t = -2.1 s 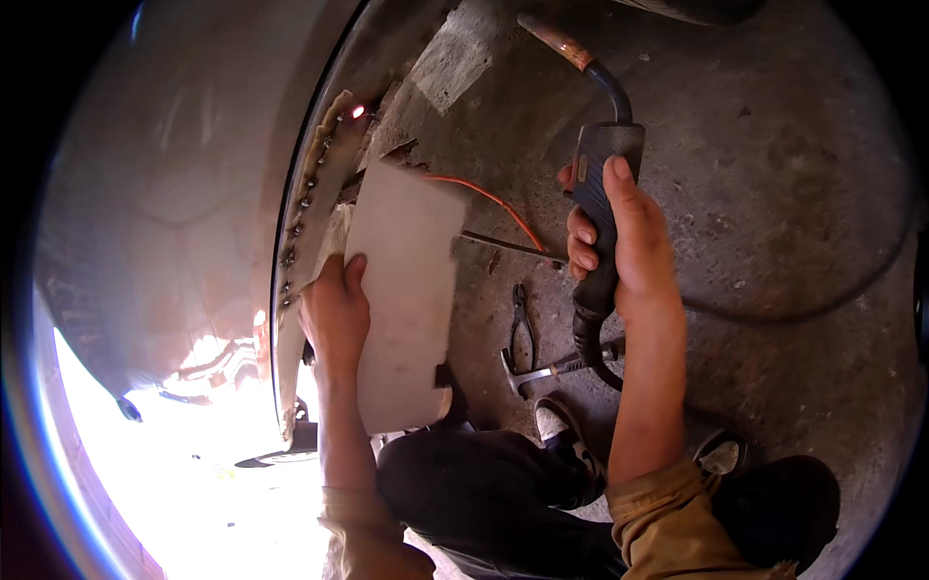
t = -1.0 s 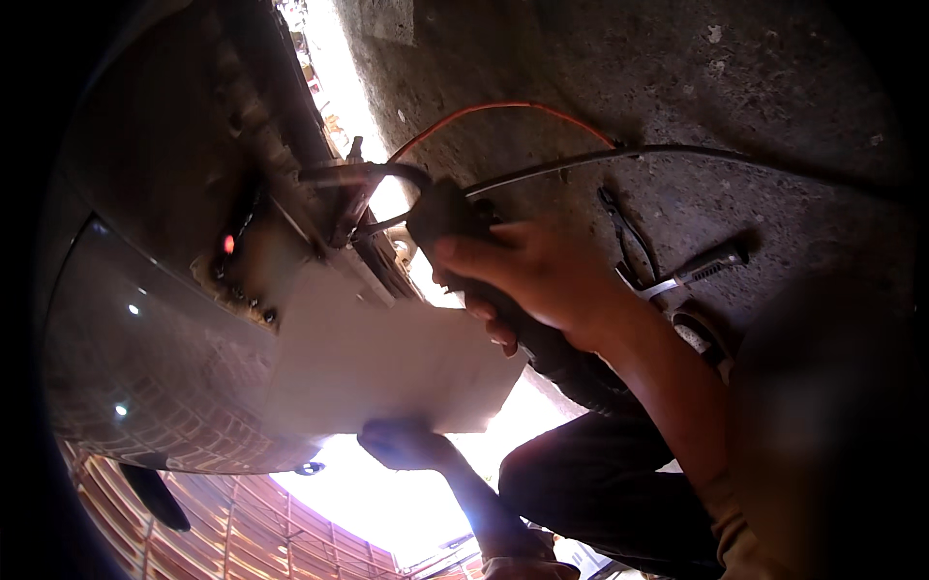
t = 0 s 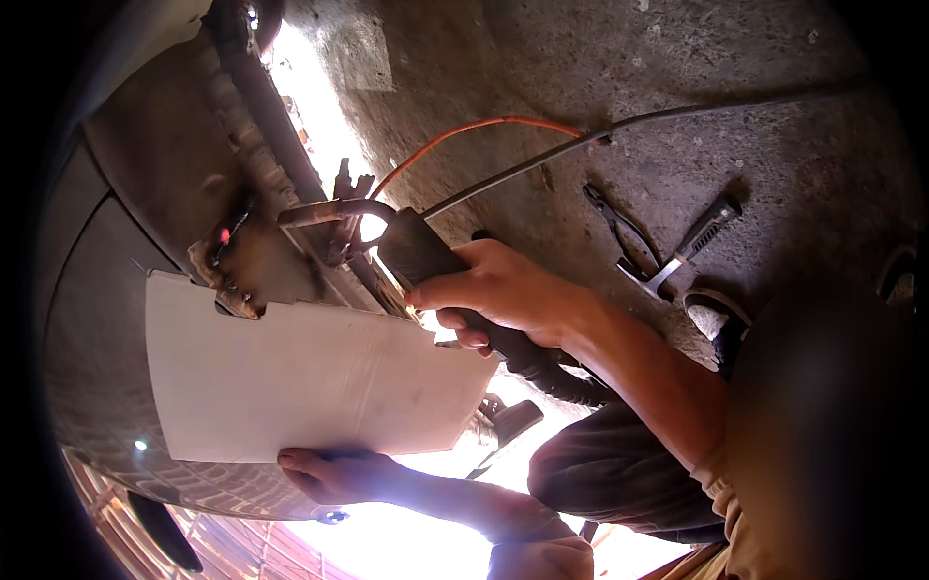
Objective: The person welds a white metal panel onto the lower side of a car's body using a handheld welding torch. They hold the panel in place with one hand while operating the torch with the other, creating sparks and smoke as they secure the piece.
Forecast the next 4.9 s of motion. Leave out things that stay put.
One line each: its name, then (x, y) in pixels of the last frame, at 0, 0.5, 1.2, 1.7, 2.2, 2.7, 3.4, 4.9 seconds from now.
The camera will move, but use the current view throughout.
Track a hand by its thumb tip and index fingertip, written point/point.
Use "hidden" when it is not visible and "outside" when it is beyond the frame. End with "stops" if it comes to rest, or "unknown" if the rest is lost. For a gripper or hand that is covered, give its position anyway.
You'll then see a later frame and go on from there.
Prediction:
white notched panel: (305, 377) (311, 345) (289, 359) (288, 351) (303, 324) (298, 333) (291, 346) (307, 326)
black welding torch: (433, 270) (428, 273) (442, 261) (420, 259) (422, 258) (424, 256) (438, 255) (420, 254)
left hand: (274, 460)/(275, 436) (270, 432)/(288, 415) (244, 453)/(258, 437) (244, 445)/(253, 430) (248, 399)/(277, 398) unknown
right hand: (415, 303)/(435, 311) (406, 305)/(423, 306) (418, 286)/(429, 291) (401, 288)/(414, 293) (398, 283)/(410, 290) (406, 286)/(412, 292) (419, 282)/(432, 281) (400, 284)/(410, 290)

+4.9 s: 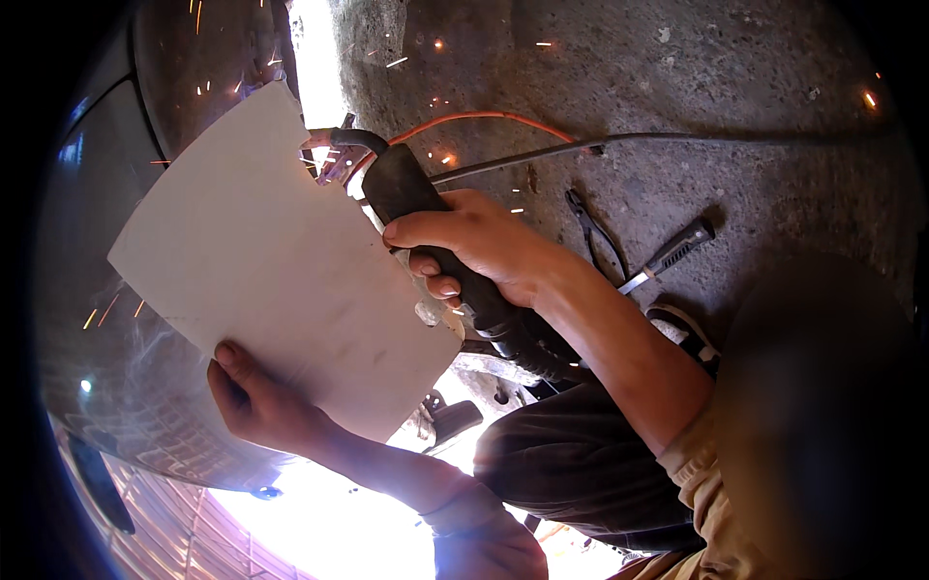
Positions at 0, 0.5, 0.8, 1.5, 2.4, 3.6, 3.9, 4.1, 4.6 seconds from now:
white notched panel: (279, 270) (270, 272) (264, 293) (257, 299) (328, 355) (285, 403) (284, 392) (281, 388) (276, 379)
black welding torch: (414, 212) (413, 212) (423, 226) (417, 217) (444, 231) (433, 233) (435, 227) (430, 227) (425, 222)
left hand: (211, 345)/(231, 341) (207, 357)/(220, 348) (202, 380)/(206, 369) (196, 386)/(202, 374) (276, 403)/(285, 414) (249, 459)/(258, 445) (245, 457)/(258, 443) (243, 455)/(251, 441) (239, 453)/(246, 437)
right hand: (389, 236)/(395, 247) (388, 235)/(394, 248) (397, 247)/(401, 258) (393, 241)/(402, 254) (428, 245)/(441, 267) (414, 251)/(431, 275) (412, 247)/(429, 269) (406, 250)/(423, 272) (401, 250)/(417, 267)

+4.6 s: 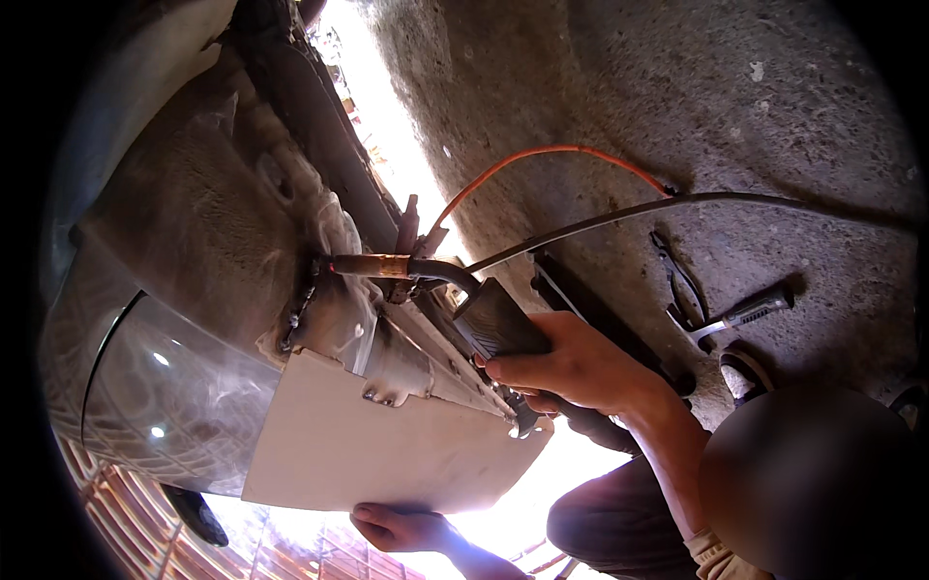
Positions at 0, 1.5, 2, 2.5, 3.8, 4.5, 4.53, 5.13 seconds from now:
white notched panel: (377, 442) (317, 389) (329, 382) (338, 373) (311, 385) (326, 369) (328, 369) (314, 381)
left hand: (351, 510)/(353, 490) (278, 474)/(285, 457) (281, 457)/(288, 445) (288, 439)/(290, 426) (273, 472)/(275, 457) (281, 449)/(287, 439) (281, 448)/(286, 438) (271, 463)/(276, 449)

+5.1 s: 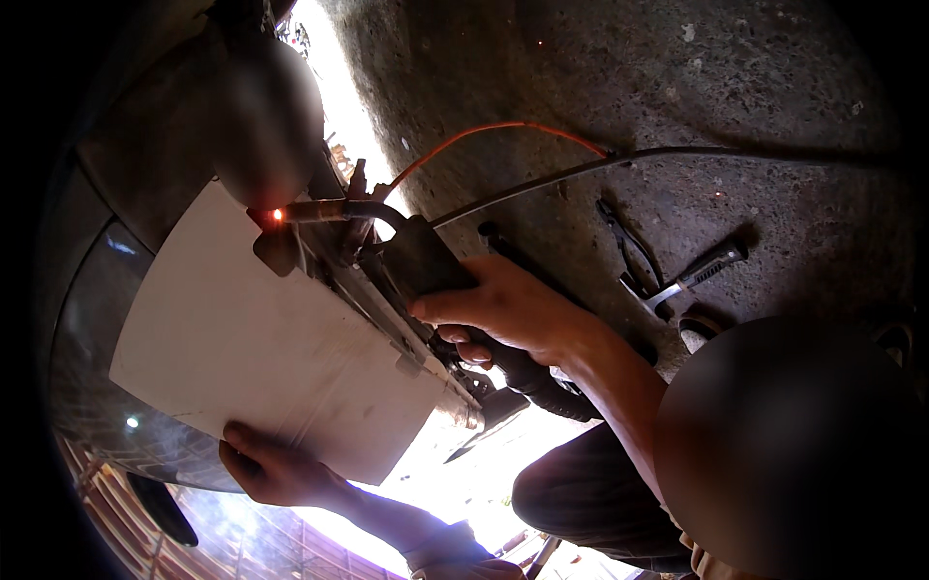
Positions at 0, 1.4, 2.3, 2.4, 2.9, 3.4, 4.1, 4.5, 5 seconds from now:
white notched panel: (264, 345) (261, 347) (289, 340) (290, 339) (259, 359) (386, 344) (503, 416) (483, 356) (500, 177)
black welding torch: (436, 278) (440, 275) (439, 282) (440, 281) (482, 284) (532, 252) (453, 257) (543, 148) (635, 155)
left hand: (221, 428)/(228, 419) (220, 426)/(230, 422) (234, 398)/(239, 393) (236, 395)/(241, 390) (218, 445)/(221, 434) (322, 379)/(321, 378) (470, 434)/(466, 425) (461, 364)/(447, 354) (425, 232)/(462, 206)
right hand: (416, 312)/(435, 324) (419, 311)/(438, 318) (422, 321)/(441, 324) (418, 317)/(435, 321) (462, 310)/(470, 316) (505, 264)/(495, 266) (432, 288)/(462, 295) (502, 170)/(518, 173) (538, 141)/(556, 109)

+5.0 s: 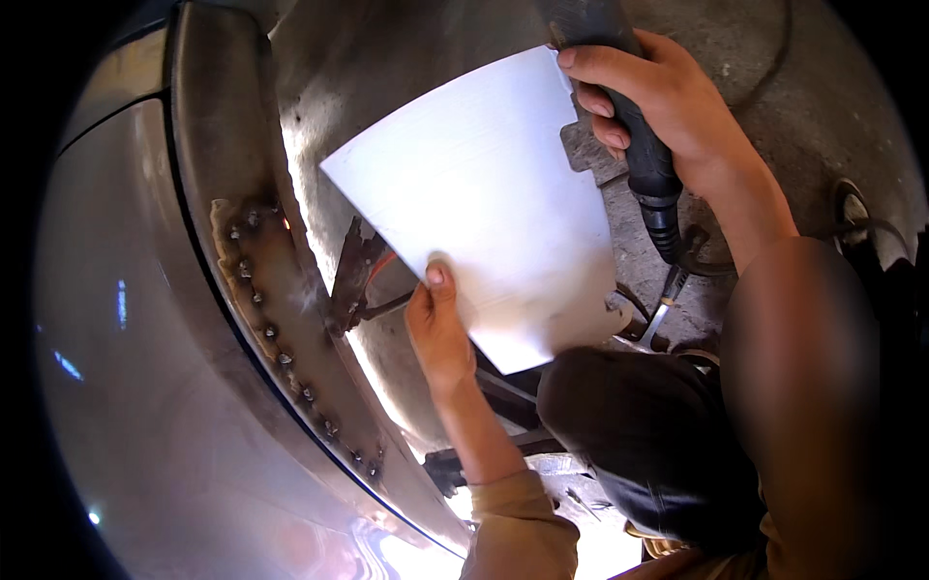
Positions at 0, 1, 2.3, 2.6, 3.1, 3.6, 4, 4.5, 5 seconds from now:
white notched panel: (491, 210) (538, 407) (260, 439) (268, 404) (298, 378) (248, 428) (254, 418) (269, 412) (269, 414)
black welding torch: (613, 72) (608, 204) (458, 328) (459, 336) (470, 326) (478, 339) (458, 338) (452, 320) (451, 299)
left hand: (428, 265)/(453, 260) (514, 449)/(512, 438) (257, 530)/(231, 517) (259, 490)/(219, 492) (273, 442)/(202, 439) (234, 514)/(172, 516) (237, 499)/(171, 500) (246, 484)/(178, 485) (249, 490)/(179, 491)
right hand: (563, 64)/(556, 77) (574, 181)/(567, 208) (437, 353)/(462, 365) (436, 361)/(465, 375) (450, 356)/(477, 367) (458, 363)/(478, 374) (443, 366)/(463, 375) (450, 352)/(459, 353) (450, 334)/(448, 328)

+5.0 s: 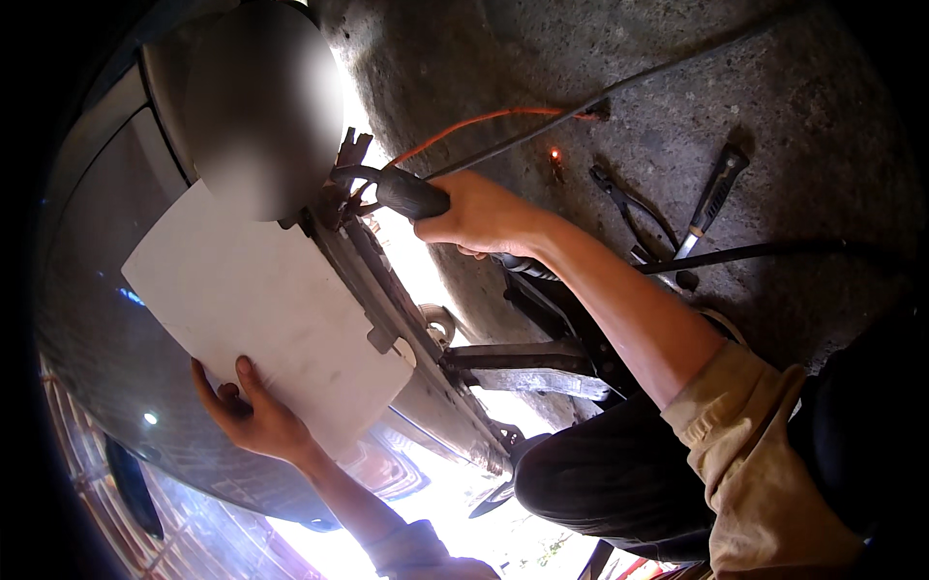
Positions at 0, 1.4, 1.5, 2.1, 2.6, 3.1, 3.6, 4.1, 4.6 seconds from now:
white notched panel: (266, 302) (259, 300) (266, 288) (283, 270) (248, 294) (253, 288) (270, 271) (274, 269) (254, 289)
black welding torch: (427, 203) (425, 192) (427, 190) (435, 192) (446, 223) (412, 229) (410, 230) (412, 232) (417, 235)
left hand: (237, 358)/(195, 362) (236, 360)/(196, 364) (242, 348)/(200, 350) (258, 317)/(212, 316) (227, 352)/(189, 361) (232, 345)/(193, 353) (245, 332)/(204, 332) (248, 327)/(205, 326) (232, 351)/(197, 355)
right hand: (420, 236)/(426, 230) (429, 226)/(424, 204) (429, 224)/(428, 204) (433, 224)/(440, 218) (417, 233)/(441, 262) (381, 233)/(400, 269) (379, 236)/(399, 270) (379, 239)/(403, 267) (386, 241)/(404, 277)

